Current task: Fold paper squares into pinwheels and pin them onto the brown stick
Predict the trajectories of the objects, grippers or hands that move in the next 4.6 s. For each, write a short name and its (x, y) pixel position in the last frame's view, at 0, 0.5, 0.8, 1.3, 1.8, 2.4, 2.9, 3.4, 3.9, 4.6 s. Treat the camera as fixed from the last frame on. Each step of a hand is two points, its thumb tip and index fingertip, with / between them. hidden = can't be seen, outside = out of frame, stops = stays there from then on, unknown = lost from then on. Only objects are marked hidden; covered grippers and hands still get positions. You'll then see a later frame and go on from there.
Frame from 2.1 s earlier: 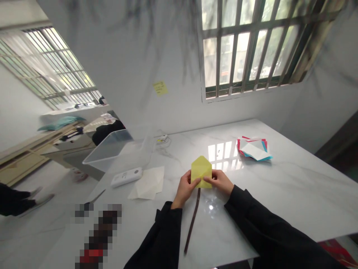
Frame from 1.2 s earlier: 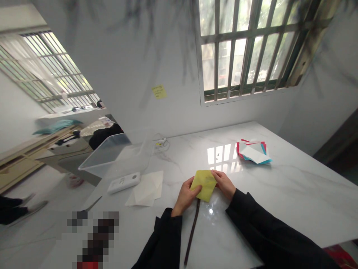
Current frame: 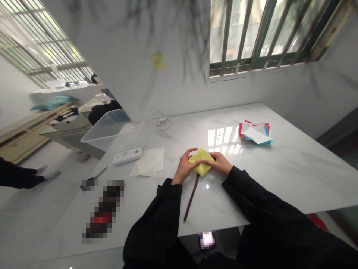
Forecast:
yellow paper square: (202, 161) (203, 157) (203, 159) (203, 161) (199, 161) (192, 155) (194, 156) (195, 156) (196, 155) (197, 158)
left hand: (203, 161)/(197, 149) (201, 159)/(198, 152) (202, 159)/(198, 157) (203, 160)/(199, 159) (201, 161)/(197, 157) (191, 154)/(190, 151) (194, 155)/(191, 153) (195, 155)/(192, 152) (195, 155)/(193, 154) (199, 157)/(196, 158)
right hand: (202, 161)/(201, 161) (204, 157)/(202, 156) (203, 158)/(202, 158) (203, 160)/(201, 159) (203, 160)/(202, 160) (218, 139)/(218, 139) (219, 142)/(221, 144) (215, 143)/(215, 142) (211, 145)/(211, 146) (200, 158)/(201, 158)

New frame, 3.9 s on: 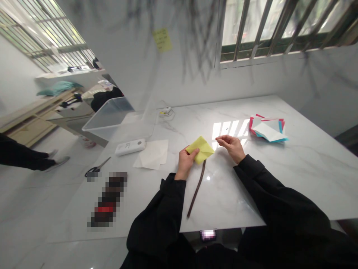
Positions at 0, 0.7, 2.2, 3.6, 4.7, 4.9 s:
yellow paper square: (200, 149) (202, 153) (205, 153) (225, 139) (218, 152) (218, 152)
brown stick: (199, 185) (199, 185) (199, 185) (198, 180) (196, 163) (196, 164)
left hand: (200, 149)/(198, 148) (204, 151)/(200, 152) (205, 152)/(202, 151) (206, 153)/(205, 144) (209, 155)/(209, 152) (208, 156)/(209, 152)
right hand: (217, 140)/(217, 140) (205, 153)/(205, 153) (205, 152)/(206, 143) (225, 140)/(223, 136) (217, 149)/(216, 149) (217, 148)/(216, 149)

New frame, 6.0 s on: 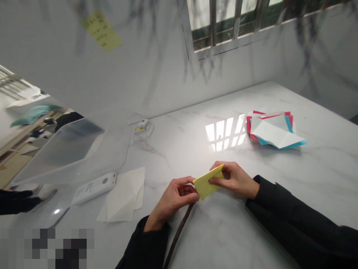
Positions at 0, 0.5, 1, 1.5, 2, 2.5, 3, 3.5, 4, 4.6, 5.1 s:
yellow paper square: (209, 182) (209, 181) (214, 156) (199, 145) (201, 146) (204, 149) (203, 149) (206, 151) (201, 148) (197, 149) (199, 170)
brown stick: (181, 223) (182, 225) (184, 206) (180, 195) (180, 195) (181, 197) (180, 198) (182, 199) (180, 202) (180, 215) (182, 239)
small metal pin: hidden hidden (214, 157) (200, 146) (201, 146) (205, 149) (205, 149) (207, 151) (202, 149) (197, 149) (200, 169)
left hand: (202, 198)/(203, 189) (203, 201)/(203, 193) (198, 185)/(199, 176) (191, 173)/(188, 168) (191, 174)/(188, 169) (194, 176)/(190, 171) (194, 176)/(190, 172) (196, 178)/(192, 174) (194, 176)/(190, 172) (191, 178)/(189, 171) (193, 202)/(190, 190)
right hand: (209, 182)/(210, 179) (210, 184)/(209, 176) (218, 160)/(219, 145) (222, 155)/(219, 144) (221, 153)/(226, 163) (225, 149)/(226, 155) (225, 150)/(224, 140) (230, 145)/(238, 164) (217, 164)/(233, 180) (223, 158)/(227, 167) (226, 186)/(224, 191)

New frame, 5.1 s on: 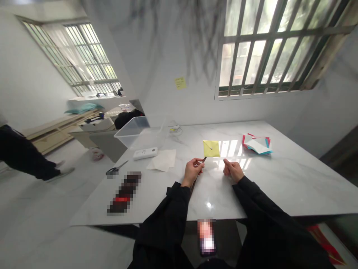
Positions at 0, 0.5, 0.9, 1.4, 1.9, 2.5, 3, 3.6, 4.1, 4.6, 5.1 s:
yellow paper square: (211, 148) (210, 146) (208, 143) (204, 138) (203, 136) (200, 134) (193, 133) (189, 137) (186, 144) (190, 144) (202, 149)
brown stick: (195, 181) (195, 181) (194, 178) (193, 170) (195, 166) (198, 163) (202, 161) (205, 164) (207, 170) (208, 173) (212, 184)
small metal pin: (212, 148) (211, 146) (208, 143) (204, 138) (203, 136) (200, 134) (193, 133) (189, 137) (187, 143) (191, 143) (203, 149)
left hand: (205, 163)/(203, 161) (205, 161)/(204, 159) (204, 158)/(202, 156) (201, 155)/(199, 154) (200, 151)/(199, 150) (197, 149)/(195, 149) (197, 149)/(195, 147) (191, 147)/(193, 147) (185, 147)/(186, 145) (189, 146)/(189, 143) (201, 148)/(203, 145)
right hand: (224, 158)/(222, 168) (227, 155)/(226, 164) (229, 152)/(229, 146) (216, 156)/(216, 164) (213, 152)/(212, 158) (210, 154)/(208, 158) (207, 160)/(206, 166) (204, 169)/(206, 172) (206, 173)/(208, 176) (206, 173)/(206, 173) (205, 149)/(205, 150)

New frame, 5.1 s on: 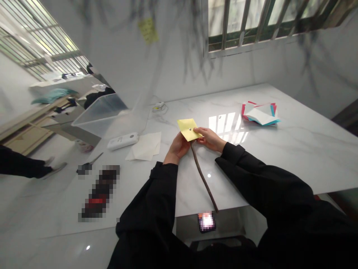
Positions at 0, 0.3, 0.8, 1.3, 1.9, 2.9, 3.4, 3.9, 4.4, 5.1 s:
yellow paper square: (189, 129) (188, 129) (190, 129) (198, 123) (193, 128) (195, 130) (191, 128) (188, 126) (195, 126) (198, 124)
small metal pin: (190, 129) (190, 129) (191, 128) (199, 123) (194, 128) (196, 131) (204, 128) hidden hidden hidden
left hand: (187, 129)/(190, 124) (188, 128)/(190, 123) (190, 128)/(191, 126) (186, 124)/(188, 123) (194, 129)/(192, 127) (197, 129)/(196, 127) (190, 127)/(189, 127) (183, 125)/(182, 125) (189, 124)/(190, 126) (197, 132)/(193, 126)
right hand: (193, 129)/(193, 131) (194, 130)/(195, 131) (195, 130)/(196, 131) (204, 123)/(205, 125) (199, 128)/(200, 129) (198, 132)/(198, 132) (206, 129)/(205, 129) unknown

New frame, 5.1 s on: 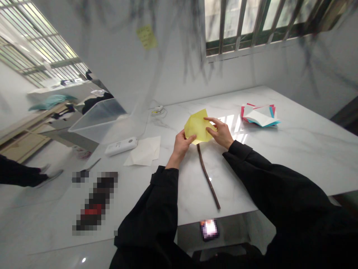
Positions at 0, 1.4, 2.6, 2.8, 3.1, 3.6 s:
yellow paper square: (199, 127) (200, 128) (150, 148) (146, 151) stops
left hand: (197, 135)/(193, 129) (192, 137)/(191, 130) (162, 149)/(158, 146) (158, 149)/(152, 144) (160, 150)/(153, 144) (158, 147)/(150, 143)
right hand: (208, 128)/(204, 118) (209, 126)/(209, 123) (200, 134)/(200, 139) (200, 135)/(200, 139) stops

